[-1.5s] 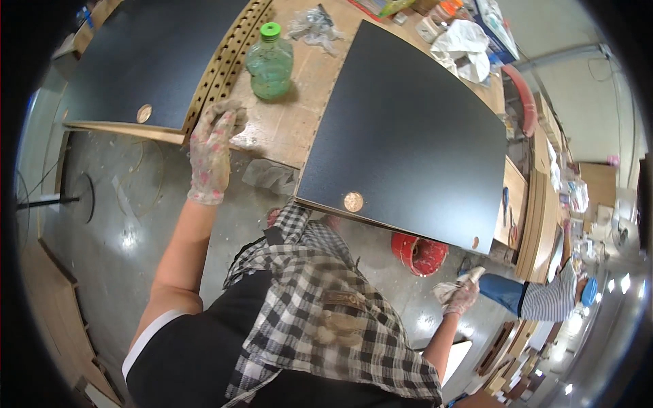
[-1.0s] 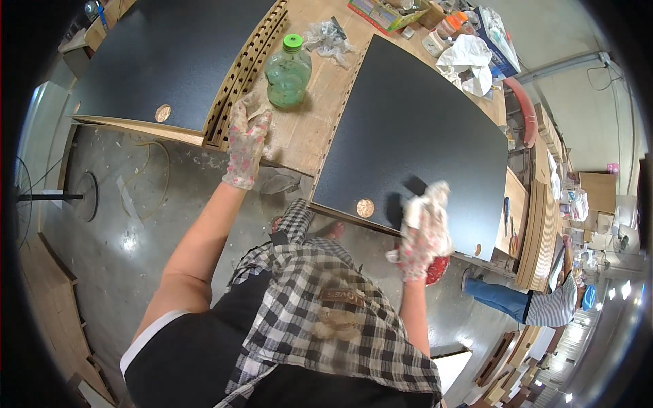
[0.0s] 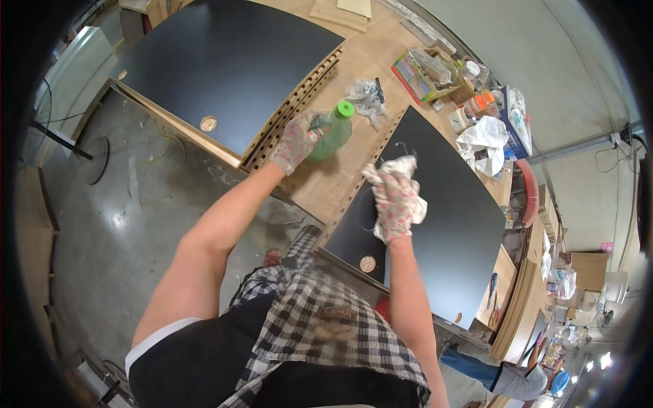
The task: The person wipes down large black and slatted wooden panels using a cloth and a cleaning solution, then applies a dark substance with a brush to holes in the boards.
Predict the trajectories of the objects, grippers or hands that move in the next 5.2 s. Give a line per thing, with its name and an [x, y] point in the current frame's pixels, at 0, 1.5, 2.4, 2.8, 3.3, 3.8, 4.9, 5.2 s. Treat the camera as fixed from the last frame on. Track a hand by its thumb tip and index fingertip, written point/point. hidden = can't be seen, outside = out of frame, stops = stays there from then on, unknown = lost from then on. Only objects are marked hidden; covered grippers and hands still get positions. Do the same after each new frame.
green plastic bottle with green cap: [329, 134] [332, 150] [328, 158] stops
stained white wiping cloth: [398, 194] [384, 189] [429, 135] [419, 133] [419, 145] [410, 157] [418, 145] [419, 144]
left hand: [327, 130]/[324, 120] [329, 154]/[320, 141] [369, 234]/[352, 202] [362, 239]/[346, 207] [360, 239]/[345, 204] [357, 225]/[352, 208] [362, 209]/[362, 201] [361, 207]/[360, 199]
right hand: [382, 185]/[385, 173] [365, 195]/[366, 185] [412, 128]/[412, 120] [404, 124]/[406, 120] [405, 142]/[409, 130] [415, 154]/[410, 143] [406, 140]/[407, 131] [408, 139]/[409, 129]

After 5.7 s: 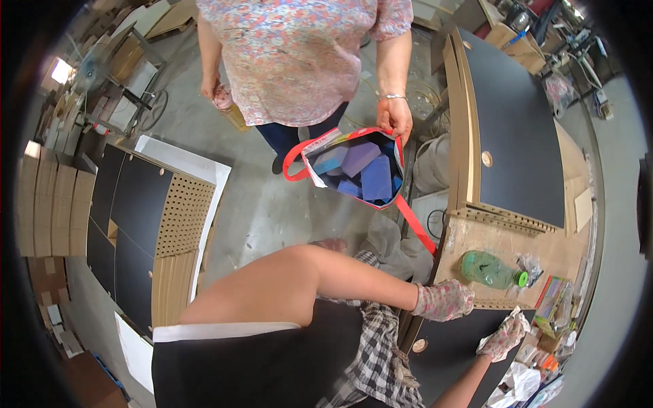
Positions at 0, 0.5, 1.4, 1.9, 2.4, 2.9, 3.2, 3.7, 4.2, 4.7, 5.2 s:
stained white wiping cloth: [507, 330] [508, 327] [511, 326] [509, 327] [510, 328] [509, 326] [504, 326] [494, 320] [463, 361] [463, 351] [461, 353]
left hand: [451, 312]/[459, 308] [454, 308]/[458, 304] [458, 305]/[462, 300] [460, 304]/[459, 301] [462, 301]/[463, 296] [461, 300]/[464, 297] [453, 303]/[461, 301] [449, 327]/[458, 326] [462, 362]/[473, 368] stops
right hand: [511, 319]/[517, 315] [511, 315]/[517, 310] [514, 314]/[521, 307] [515, 316]/[522, 309] [517, 315]/[523, 307] [515, 311]/[522, 306] [509, 313]/[514, 311] [492, 311]/[500, 303] [467, 340]/[481, 342] [458, 333]/[477, 337] [460, 334]/[483, 345]

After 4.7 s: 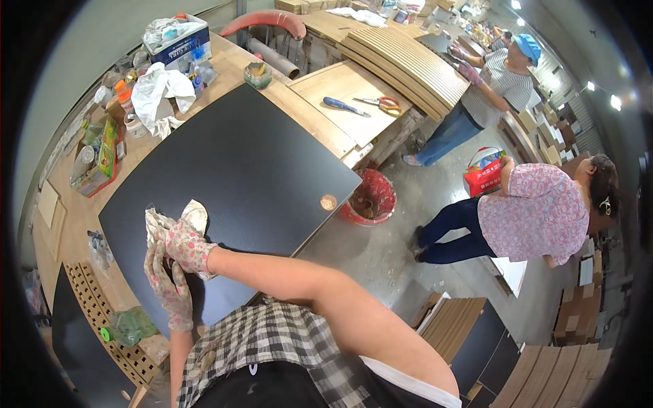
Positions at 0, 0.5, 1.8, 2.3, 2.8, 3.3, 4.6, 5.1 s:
green plastic bottle with green cap: [131, 326] [131, 326] [131, 326] [131, 326] [133, 321] [104, 283] stops
stained white wiping cloth: [178, 227] [181, 228] [185, 226] [183, 229] [181, 234] [152, 203] [153, 199] [251, 122]
left hand: [173, 262]/[160, 245] [174, 261]/[161, 244] [176, 261]/[165, 245] [166, 288]/[158, 279] [143, 319]/[123, 325] [110, 284]/[100, 291] [145, 280]/[128, 267] [145, 278]/[124, 264]
right hand: [175, 261]/[159, 238] [174, 255]/[155, 225] [181, 253]/[167, 238] [178, 252]/[167, 244] [179, 251]/[169, 247] [141, 218]/[138, 212] [144, 229]/[134, 220] [227, 129]/[233, 127]

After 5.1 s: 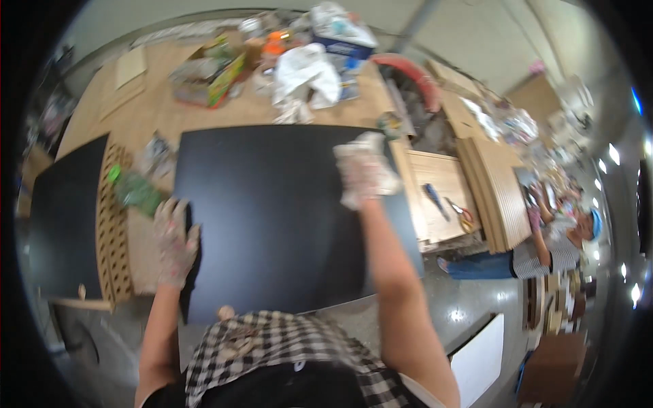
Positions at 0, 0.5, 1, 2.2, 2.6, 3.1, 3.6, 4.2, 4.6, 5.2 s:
stained white wiping cloth: [368, 168] [311, 163] [336, 152] [227, 157] [306, 132] [313, 199] [367, 145] [425, 274] [373, 232] [367, 170]
left hand: [192, 226]/[182, 200] [279, 191]/[269, 161] [281, 192]/[276, 164] [330, 255]/[325, 255] [324, 249]/[321, 250] [288, 188]/[291, 177] [283, 192]/[283, 177] [284, 185]/[283, 171] [286, 183]/[283, 169] [295, 186]/[293, 170]
right hand: [347, 159]/[351, 161] [291, 174]/[290, 156] [314, 156]/[316, 142] [225, 174]/[213, 160] [295, 135]/[293, 123] [293, 207]/[293, 188] [343, 141]/[350, 128] [433, 261]/[431, 255] [367, 226]/[370, 210] [347, 168]/[343, 155]

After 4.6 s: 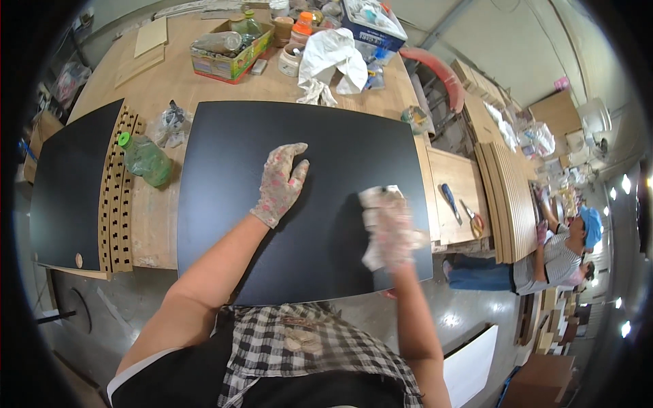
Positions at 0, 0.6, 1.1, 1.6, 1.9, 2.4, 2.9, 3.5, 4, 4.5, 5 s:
stained white wiping cloth: [388, 224] [388, 159] [423, 175] [407, 156] [414, 174] [415, 178] [448, 314] [394, 293] [382, 274] [363, 242] [328, 334]
left hand: [304, 162]/[302, 147] [313, 166]/[313, 149] [309, 169]/[311, 152] [290, 172]/[294, 156] [293, 172]/[297, 155] [296, 169]/[299, 153] [311, 157]/[313, 143] [223, 172]/[222, 155] [214, 199]/[212, 181] stops
right hand: [382, 217]/[388, 200] [367, 155]/[366, 141] [418, 169]/[419, 157] [405, 152]/[407, 143] [408, 165]/[411, 150] [415, 170]/[416, 161] [456, 300]/[460, 293] [404, 283]/[410, 273] [387, 259]/[392, 253] [370, 219]/[371, 209] [324, 314]/[320, 303]

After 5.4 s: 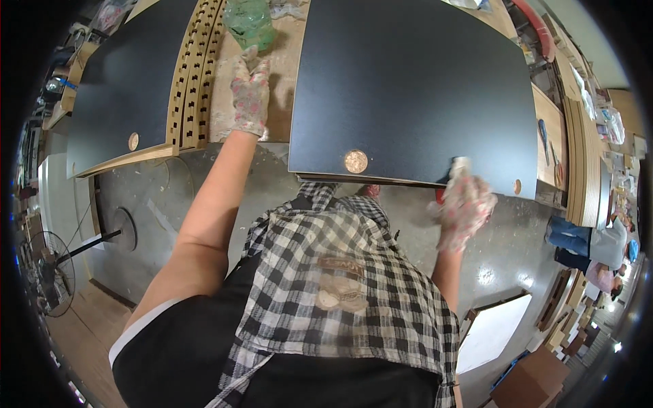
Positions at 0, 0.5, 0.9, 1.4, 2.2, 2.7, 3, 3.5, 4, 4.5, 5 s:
green plastic bottle with green cap: [249, 22] [249, 18] [247, 15] [257, 15] [224, 25] outside [415, 99] [392, 68] [378, 75] [232, 32] [248, 39]
stained white wiping cloth: [457, 194] [481, 210] [490, 208] [412, 211] [482, 219] [466, 205] [468, 169] [424, 177] [457, 194] [461, 209] [417, 208]
left hand: [266, 58]/[259, 49] [258, 38]/[229, 30] [259, 28]/[232, 18] [255, 17]/[241, 13] [205, 23]/[194, 17] outside [385, 72]/[389, 62] [417, 114]/[425, 107] [354, 67]/[365, 46] [208, 32]/[203, 16] [233, 35]/[227, 30]
right hand: [459, 185]/[468, 171] [478, 194]/[487, 178] [485, 192]/[489, 177] [391, 193]/[386, 167] [480, 204]/[497, 188] [485, 187]/[481, 176] [502, 151]/[505, 127] [485, 154]/[468, 129] [508, 177]/[493, 152] [449, 197]/[467, 176] [409, 197]/[421, 176]

